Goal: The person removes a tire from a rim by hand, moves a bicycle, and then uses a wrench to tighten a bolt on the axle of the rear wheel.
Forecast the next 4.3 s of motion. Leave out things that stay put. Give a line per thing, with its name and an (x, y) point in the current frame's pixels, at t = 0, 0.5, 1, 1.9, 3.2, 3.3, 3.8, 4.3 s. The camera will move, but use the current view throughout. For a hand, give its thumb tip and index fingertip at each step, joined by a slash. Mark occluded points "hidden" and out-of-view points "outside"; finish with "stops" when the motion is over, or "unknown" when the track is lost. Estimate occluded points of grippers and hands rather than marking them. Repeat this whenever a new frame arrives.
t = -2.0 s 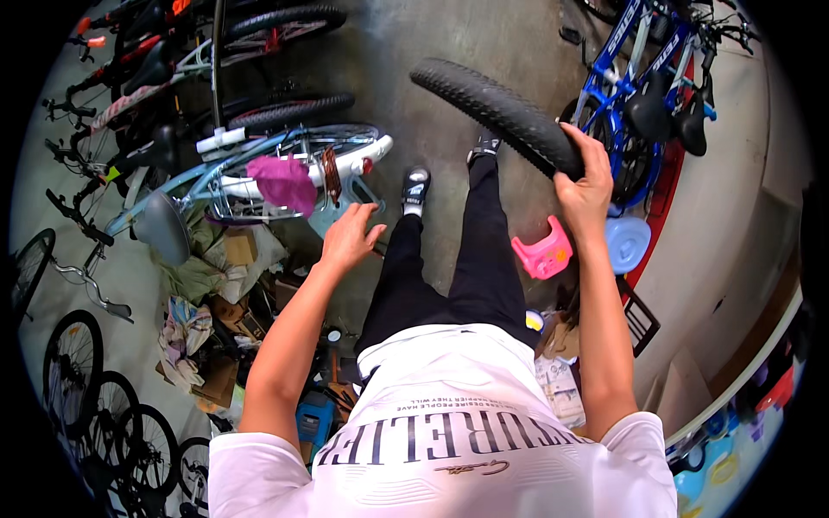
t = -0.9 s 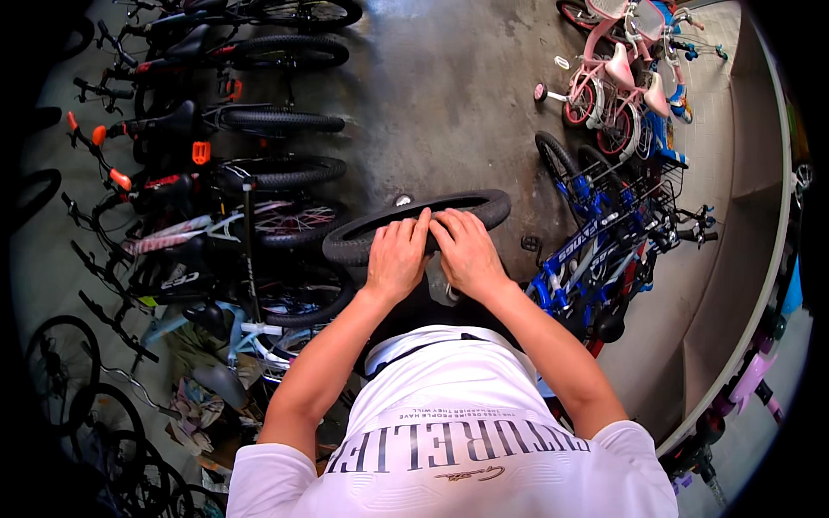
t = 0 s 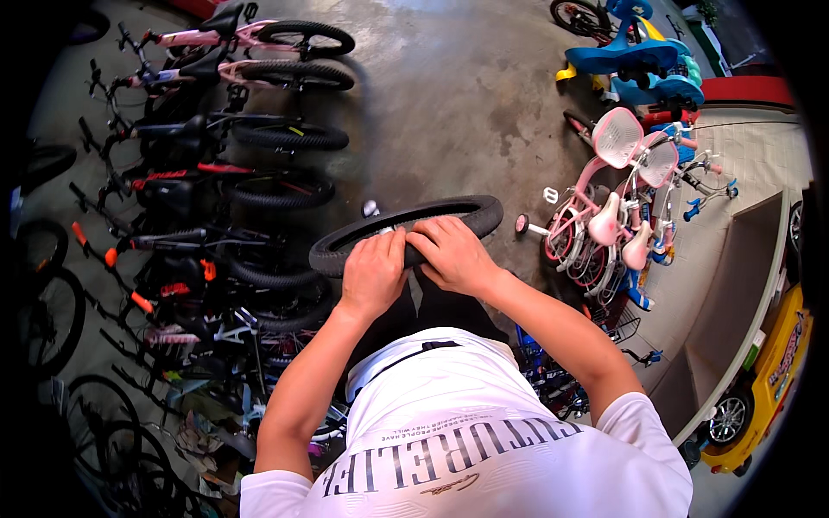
black knobby bicycle tire: (407, 233) (448, 124) (418, 56) outside outside stops
left hand: (402, 269)/(403, 230) (434, 86)/(442, 47) outside outside outside outside outside outside
right hand: (428, 262)/(414, 237) (459, 81)/(451, 48) outside outside outside outside outside outside

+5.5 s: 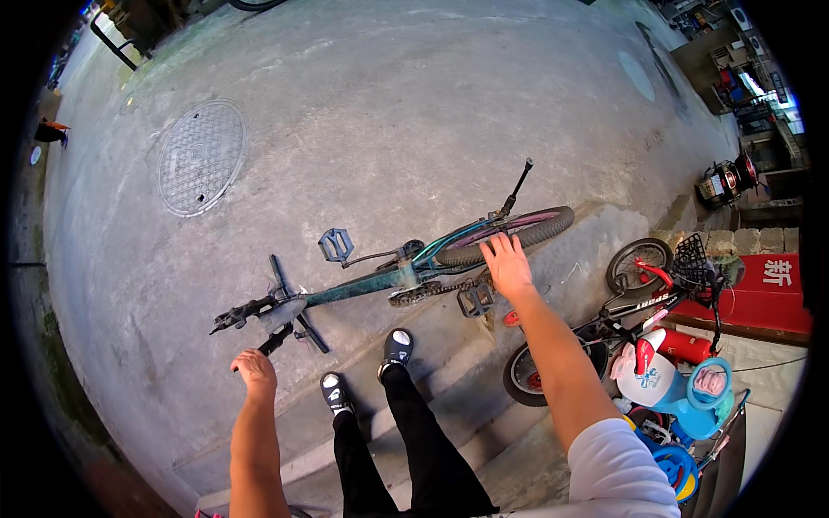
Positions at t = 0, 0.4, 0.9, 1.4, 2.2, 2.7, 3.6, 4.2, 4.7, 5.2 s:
dark green bicycle with purple rear rim: (407, 272) (405, 273) (388, 302) (335, 336) (386, 437) (442, 492) outside outside outside outside
left hand: (256, 360)/(246, 353) (253, 367)/(251, 364) (226, 384)/(208, 366) (149, 352)/(136, 332) (175, 267)/(174, 229) (277, 351)/(296, 295) outside unknown
right hand: (496, 265)/(485, 243) (497, 254)/(488, 239) (533, 282)/(528, 266) (544, 410)/(554, 395) outside outside outside unknown

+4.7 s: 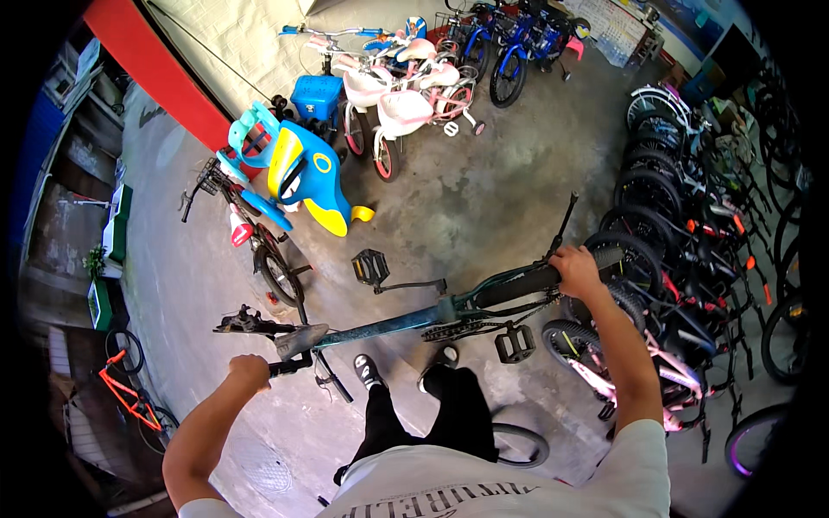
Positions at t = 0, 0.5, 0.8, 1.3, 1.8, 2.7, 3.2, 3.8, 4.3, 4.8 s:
dark green bicycle with purple rear rim: (446, 311) (480, 263) (501, 233) (543, 170) (568, 120) (587, 79) (592, 70) (602, 63) (612, 69) (616, 67)
left hand: (268, 392)/(257, 376) (297, 364)/(282, 346) (327, 316)/(312, 300) (416, 217)/(393, 205) (507, 139)/(479, 128) (584, 80)/(561, 70) (600, 75)/(581, 68) (613, 61)/(598, 55) (620, 61)/(606, 55) (616, 49)/(606, 43)
right hand: (562, 279)/(553, 265) (607, 211)/(601, 202) (619, 180)/(613, 172) (634, 125)/(630, 118) (633, 80)/(628, 76) (624, 50)/(621, 47) (623, 40)/(619, 37) (626, 37)/(623, 35) (632, 45)/(629, 44) (639, 51)/(635, 48)

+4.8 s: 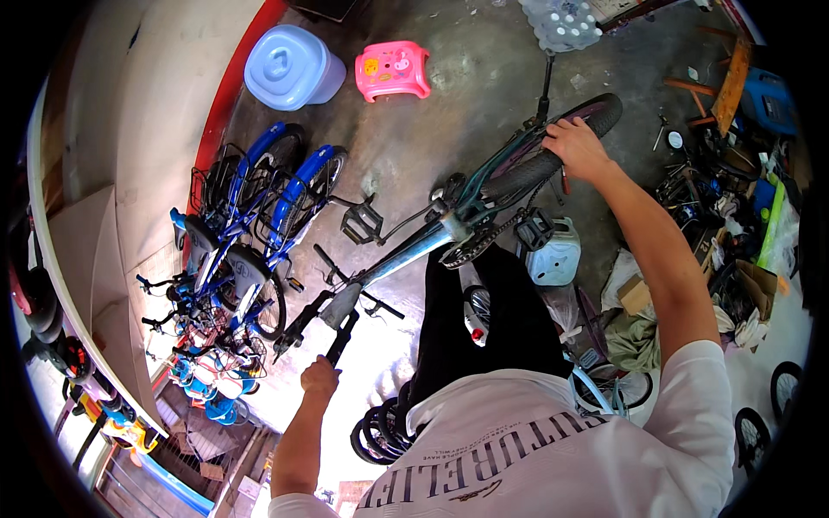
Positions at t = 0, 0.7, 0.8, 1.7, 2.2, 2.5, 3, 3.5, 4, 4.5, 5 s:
dark green bicycle with purple rear rim: (453, 227) (539, 170) (537, 168) (509, 179) (507, 178) (505, 180) (510, 172) (572, 169) stops
left hand: (341, 373)/(320, 366) (378, 344)/(351, 336) (380, 335)/(355, 327) (360, 293)/(345, 283) (360, 293)/(345, 283) (358, 294)/(341, 284) (384, 282)/(370, 275) (548, 308)/(539, 309) (567, 275)/(546, 272) (554, 270)/(536, 270) (555, 272)/(542, 273)
right hand: (568, 161)/(555, 151) (629, 129)/(616, 115) (634, 129)/(620, 114) (625, 155)/(611, 134) (597, 156)/(590, 143) (593, 156)/(589, 145) (602, 158)/(593, 139) (626, 215)/(619, 213) (610, 217)/(604, 215) (609, 202)/(602, 196) (641, 187)/(632, 180)

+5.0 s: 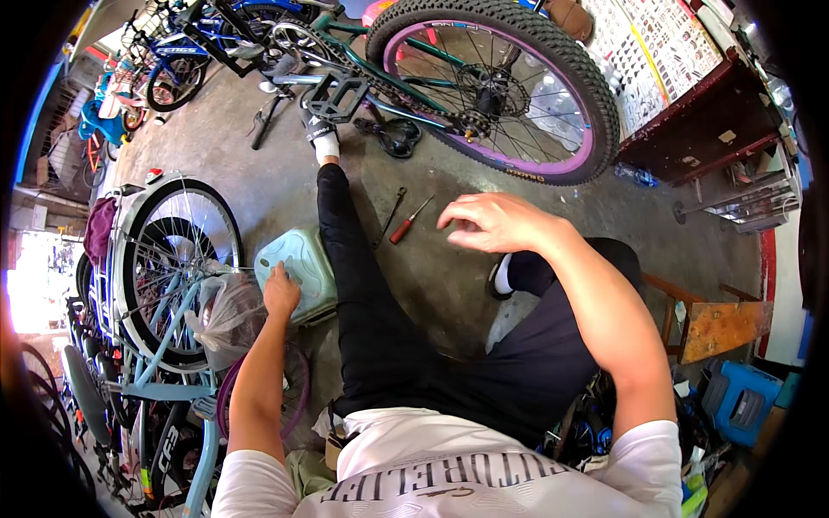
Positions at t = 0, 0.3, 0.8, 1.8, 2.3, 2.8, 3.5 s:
light blue plastic stool: (297, 273) (298, 273) (311, 265) (322, 255) stops
left hand: (288, 281)/(279, 263) (303, 311)/(281, 300) (315, 317)/(298, 299) (366, 477)/(361, 459) (370, 459)/(367, 443) (365, 453)/(362, 438) (369, 464)/(366, 449)
right hand: (467, 243)/(464, 224) (458, 228)/(456, 209) (441, 229)/(435, 210) (448, 240)/(445, 221) (440, 248)/(437, 230) (452, 261)/(449, 243) (474, 258)/(469, 243)

